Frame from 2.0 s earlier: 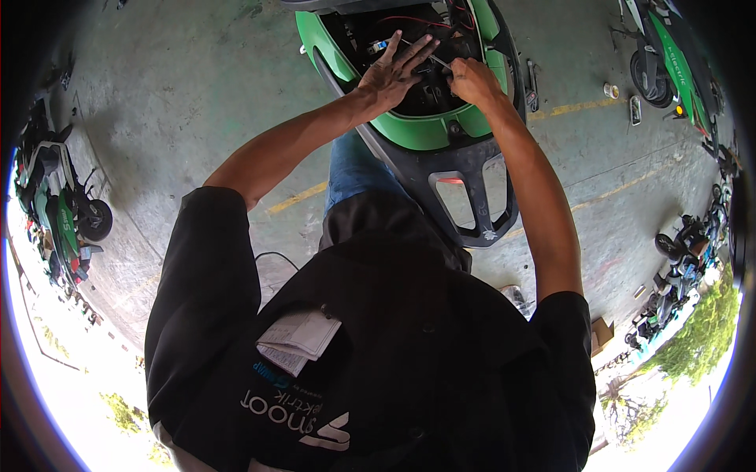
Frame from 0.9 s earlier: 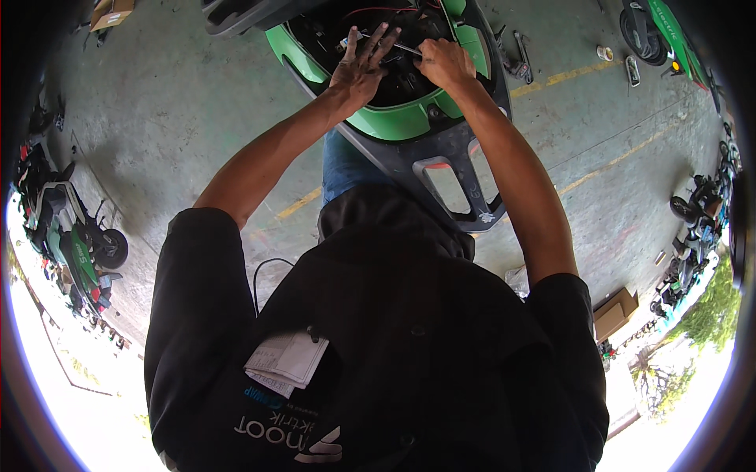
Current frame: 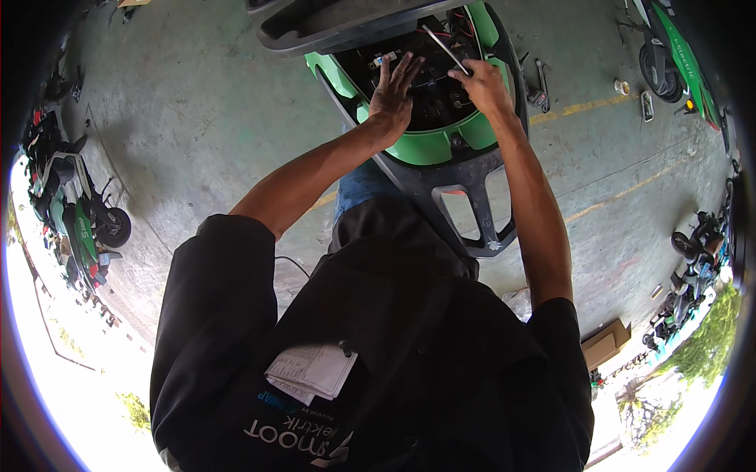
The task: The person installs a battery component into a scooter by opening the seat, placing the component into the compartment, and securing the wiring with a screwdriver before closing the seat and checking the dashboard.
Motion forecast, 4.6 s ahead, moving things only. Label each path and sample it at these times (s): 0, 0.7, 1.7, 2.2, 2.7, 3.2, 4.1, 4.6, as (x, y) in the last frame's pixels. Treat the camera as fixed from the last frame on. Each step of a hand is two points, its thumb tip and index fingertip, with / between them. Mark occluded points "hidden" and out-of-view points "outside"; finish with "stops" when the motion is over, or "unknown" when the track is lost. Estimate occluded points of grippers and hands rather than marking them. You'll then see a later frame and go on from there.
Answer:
screwdriver with green-black handle: (463, 70) (489, 134) (489, 94) (485, 91) (480, 87) (479, 87) (473, 87) (473, 87)
left hand: (399, 104)/(401, 97) (396, 107)/(405, 98) (404, 85)/(415, 68) (403, 65)/(413, 51) (421, 114)/(412, 99) (415, 112)/(407, 92) (401, 115)/(411, 93) (405, 114)/(407, 93)
right hand: (452, 71)/(460, 67) (488, 131)/(478, 113) (482, 100)/(473, 90) (482, 102)/(470, 90) (479, 97)/(468, 88) (478, 97)/(470, 89) (473, 92)/(482, 95) (472, 94)/(483, 99)

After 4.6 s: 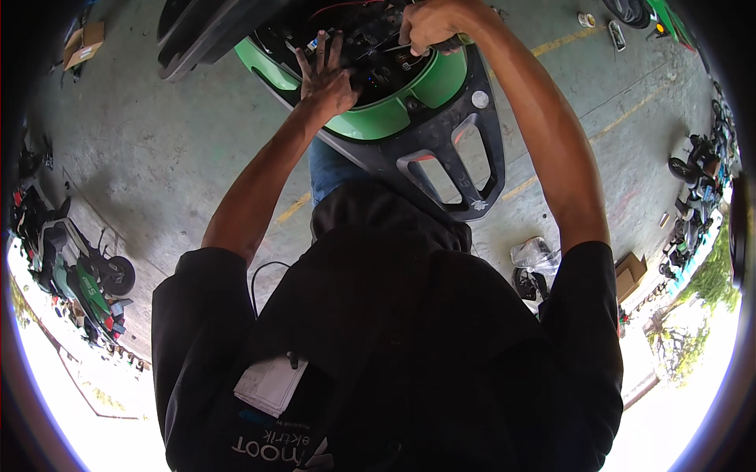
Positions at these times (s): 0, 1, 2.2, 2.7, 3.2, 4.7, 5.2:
screwdriver with green-black handle: (416, 45) (425, 31) (415, 28) (444, 37) (439, 42) (419, 47) (426, 41)
left hand: (356, 91)/(354, 69) (370, 92)/(359, 79) (370, 92)/(357, 81) (372, 92)/(360, 81) (371, 91)/(363, 79) (338, 86)/(344, 70) (359, 81)/(358, 63)
right hand: (416, 52)/(430, 55) (435, 39)/(415, 32) (430, 32)/(407, 31) (447, 46)/(434, 36) (446, 50)/(427, 39) (435, 52)/(425, 47) (428, 45)/(441, 41)

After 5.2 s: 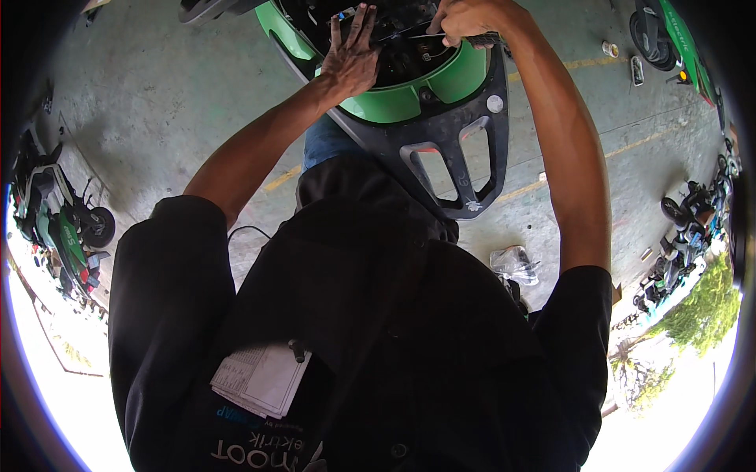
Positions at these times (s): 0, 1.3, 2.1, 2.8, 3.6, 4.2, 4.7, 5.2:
left hand: (375, 62)/(377, 44) (365, 50)/(360, 48) (358, 59)/(361, 57) (360, 61)/(367, 56) (367, 66)/(368, 65) (372, 69)/(379, 65) (366, 72)/(372, 68) (372, 66)/(372, 63)
right hand: (453, 40)/(466, 39) (435, 36)/(433, 42) (441, 46)/(439, 43) (438, 43)/(453, 44) (455, 44)/(440, 34) (453, 41)/(445, 33) (447, 41)/(443, 31) (452, 45)/(442, 37)

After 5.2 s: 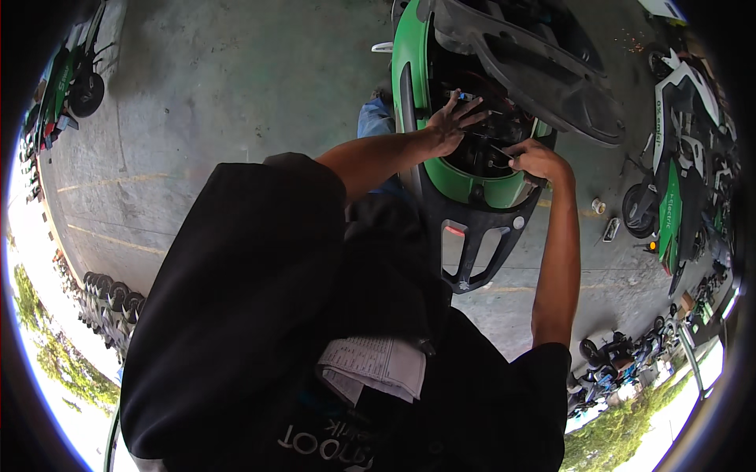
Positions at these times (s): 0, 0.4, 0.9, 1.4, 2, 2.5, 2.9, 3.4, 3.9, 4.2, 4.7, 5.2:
screwdriver with green-black handle: (515, 159) (514, 163) (507, 163) (500, 159) (531, 269) (618, 249) (654, 26) (550, 166) (587, 175) (580, 161) outside hidden
black scooter seat with white underside: hidden hidden hidden outside outside hidden hidden (528, 28) (520, 34) (522, 6) hidden hidden
black plastic battery tub: (532, 59) (532, 59) (532, 59) (532, 59) (532, 59) (532, 59) outside hidden hidden hidden hidden hidden
left hand: (449, 142)/(448, 139) (443, 140)/(443, 135) (440, 138)/(440, 131) (432, 138)/(442, 129) unknown
right hand: (514, 167)/(508, 155) (509, 167)/(504, 154) (507, 170)/(498, 156) (502, 177)/(491, 162) (535, 256)/(531, 249) (639, 221)/(630, 215) unknown

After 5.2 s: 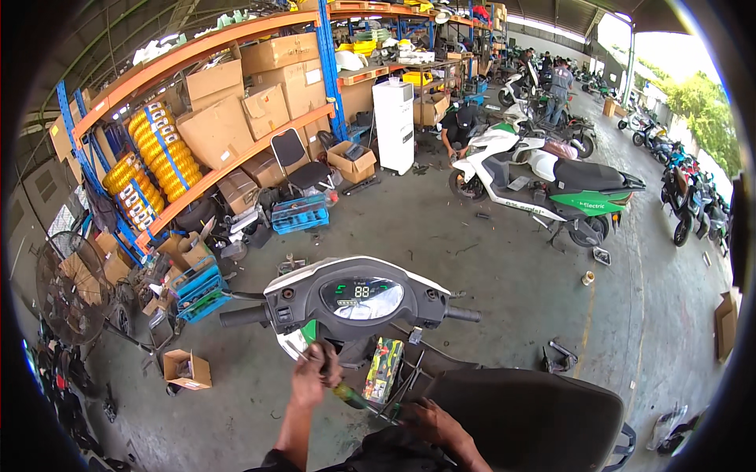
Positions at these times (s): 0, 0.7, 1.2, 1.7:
screwdriver with green-black handle: (352, 399) (269, 252) (291, 251) (297, 254)
left hand: (312, 344)/(329, 353) (256, 217)/(266, 219) (301, 214)/(305, 224) (320, 230)/(320, 234)
right hand: (405, 425)/(406, 406) (464, 385)/(468, 384) (449, 367)/(462, 350) (421, 345)/(450, 313)

